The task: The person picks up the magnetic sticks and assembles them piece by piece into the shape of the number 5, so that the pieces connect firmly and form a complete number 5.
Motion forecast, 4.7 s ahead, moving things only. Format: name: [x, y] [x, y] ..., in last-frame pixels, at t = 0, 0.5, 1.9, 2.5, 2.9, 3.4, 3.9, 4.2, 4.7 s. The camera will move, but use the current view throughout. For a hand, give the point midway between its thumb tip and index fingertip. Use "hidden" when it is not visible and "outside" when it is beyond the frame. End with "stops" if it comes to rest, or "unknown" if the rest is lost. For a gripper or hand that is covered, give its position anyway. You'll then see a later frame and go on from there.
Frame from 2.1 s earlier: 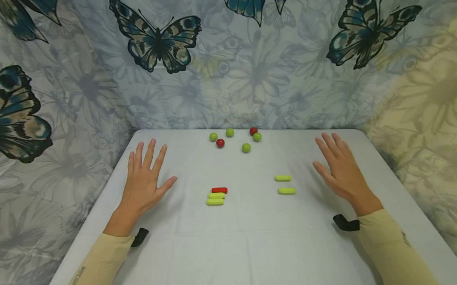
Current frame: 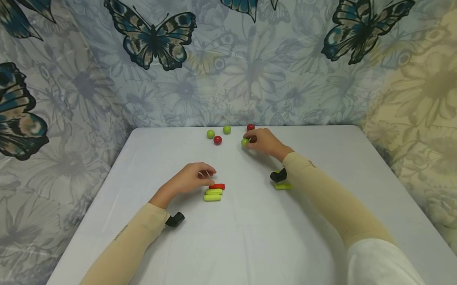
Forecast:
green magnetic ball: [245, 142] [250, 148] [248, 156] stops
red magnetic stick: [217, 187] [217, 187] [218, 183] [226, 164] [228, 161] [234, 157] stops
left hand: [221, 179] [222, 182] [224, 184] [232, 165] [235, 162] [240, 158] [242, 157] [244, 157] [240, 149]
right hand: [251, 143] [255, 148] [252, 156] stops

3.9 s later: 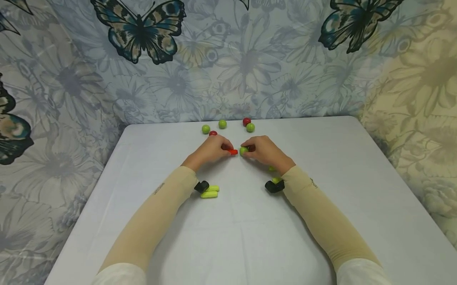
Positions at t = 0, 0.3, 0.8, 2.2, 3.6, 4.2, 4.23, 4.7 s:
red magnetic ball: [213, 135] [213, 135] hidden [213, 139] [222, 151] stops
left hand: [238, 152] [240, 152] [235, 145] [220, 138] [229, 151] stops

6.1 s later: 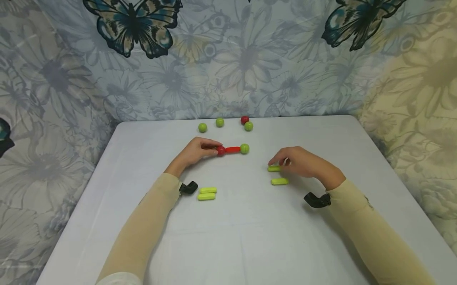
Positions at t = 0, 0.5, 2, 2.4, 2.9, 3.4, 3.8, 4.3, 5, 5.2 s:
yellow-green magnetic stick: [275, 169] [275, 169] [257, 156] [240, 155] [224, 160] stops
right hand: [283, 167] [282, 169] [264, 156] [246, 156] [230, 162] [228, 164] [229, 164] [228, 164] [240, 141] [251, 127]

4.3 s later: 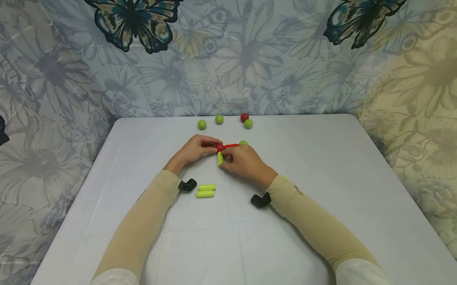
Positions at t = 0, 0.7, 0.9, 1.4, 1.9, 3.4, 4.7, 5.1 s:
green magnetic ball: [248, 124] [248, 124] [248, 124] [248, 124] [248, 126] [247, 128] [224, 169] [222, 173]
right hand: [227, 162] [240, 139] [251, 125] [256, 120] [254, 125] [253, 127] [230, 170] [228, 174]

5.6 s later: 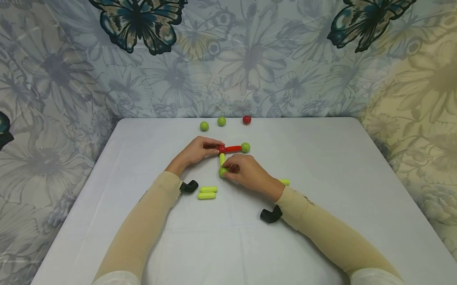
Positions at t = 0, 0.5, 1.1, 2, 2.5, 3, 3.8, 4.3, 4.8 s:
yellow-green magnetic stick: [284, 182] [284, 182] [284, 182] [284, 182] [284, 182] [278, 180] [254, 163] [244, 163] [240, 168]
left hand: [227, 148] [228, 148] [227, 147] [230, 165] stops
right hand: [228, 174] [229, 173] [230, 171] [283, 164] [289, 181] [284, 182] [260, 165] [249, 165] [245, 169]

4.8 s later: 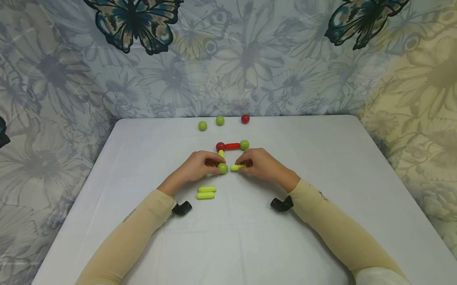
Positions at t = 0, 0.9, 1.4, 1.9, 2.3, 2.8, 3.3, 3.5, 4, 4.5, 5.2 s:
red magnetic ball: [245, 119] [245, 119] [245, 119] [245, 119] [245, 119] [244, 119] [245, 120] [246, 119] [252, 128] [251, 147] [247, 161]
right hand: [244, 169] [241, 168] [247, 152] [257, 115] [254, 110] [250, 119] [250, 120] [251, 119] [257, 128] [258, 148] [253, 162]

